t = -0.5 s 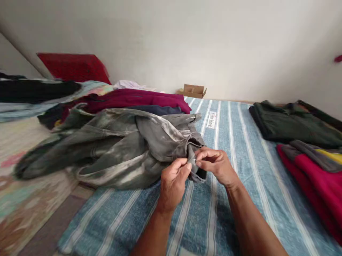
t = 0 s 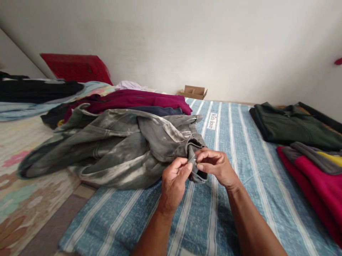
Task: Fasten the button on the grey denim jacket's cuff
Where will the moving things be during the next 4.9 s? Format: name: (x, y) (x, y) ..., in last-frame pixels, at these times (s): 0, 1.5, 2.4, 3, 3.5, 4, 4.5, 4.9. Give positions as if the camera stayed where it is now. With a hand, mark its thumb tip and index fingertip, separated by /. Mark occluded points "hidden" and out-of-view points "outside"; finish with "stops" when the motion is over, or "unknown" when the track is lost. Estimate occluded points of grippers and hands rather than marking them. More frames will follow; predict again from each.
left hand: (192, 164)/(192, 168) (196, 166)/(195, 167) (202, 169)/(199, 162) (198, 166)/(196, 165) (194, 165)/(194, 167) (193, 166)/(195, 165) (193, 168)/(194, 167) (194, 170)/(194, 167)
right hand: (197, 168)/(199, 164) (203, 163)/(203, 165) (202, 160)/(198, 167) (202, 157)/(203, 168) (199, 158)/(205, 170) (199, 159)/(210, 169) stops

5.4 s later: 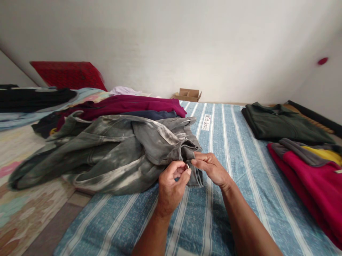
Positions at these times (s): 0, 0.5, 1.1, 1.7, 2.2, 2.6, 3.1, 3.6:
grey denim jacket: (121, 154) (120, 154) (120, 154) (118, 154) (113, 158) (116, 163) (120, 167) (120, 168)
left hand: (189, 171)/(188, 169) (190, 172)/(189, 167) (191, 172)/(191, 163) (189, 172)/(187, 166) (177, 168)/(174, 166) (154, 164)/(152, 159) (89, 150)/(85, 142) (92, 163)/(101, 159)
right hand: (191, 161)/(199, 172) (191, 161)/(196, 172) (192, 161)/(195, 171) (192, 161)/(194, 172) (193, 178)/(206, 188) (195, 196)/(210, 204) (190, 198)/(205, 201) (157, 149)/(154, 140)

